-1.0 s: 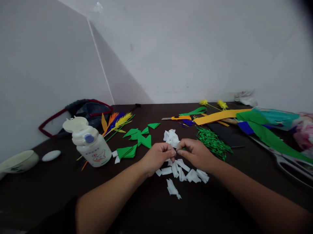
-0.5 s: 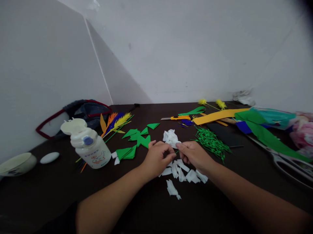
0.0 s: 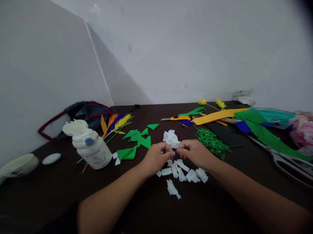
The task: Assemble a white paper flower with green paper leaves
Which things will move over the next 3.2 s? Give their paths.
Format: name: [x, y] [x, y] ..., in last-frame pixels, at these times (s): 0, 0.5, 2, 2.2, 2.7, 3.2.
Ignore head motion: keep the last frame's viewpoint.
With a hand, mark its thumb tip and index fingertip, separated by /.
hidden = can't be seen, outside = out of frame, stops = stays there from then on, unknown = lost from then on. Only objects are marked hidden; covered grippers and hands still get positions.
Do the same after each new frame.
left hand: [174, 153]/[173, 156] [173, 149]/[172, 161] [170, 146]/[171, 157] [169, 148]/[170, 156] [172, 149]/[173, 157] [173, 146]/[172, 160]
right hand: [178, 150]/[180, 156] [178, 151]/[176, 154] [179, 153]/[175, 146] [182, 138]/[178, 153] [177, 148]/[179, 154] [178, 152]/[178, 155]

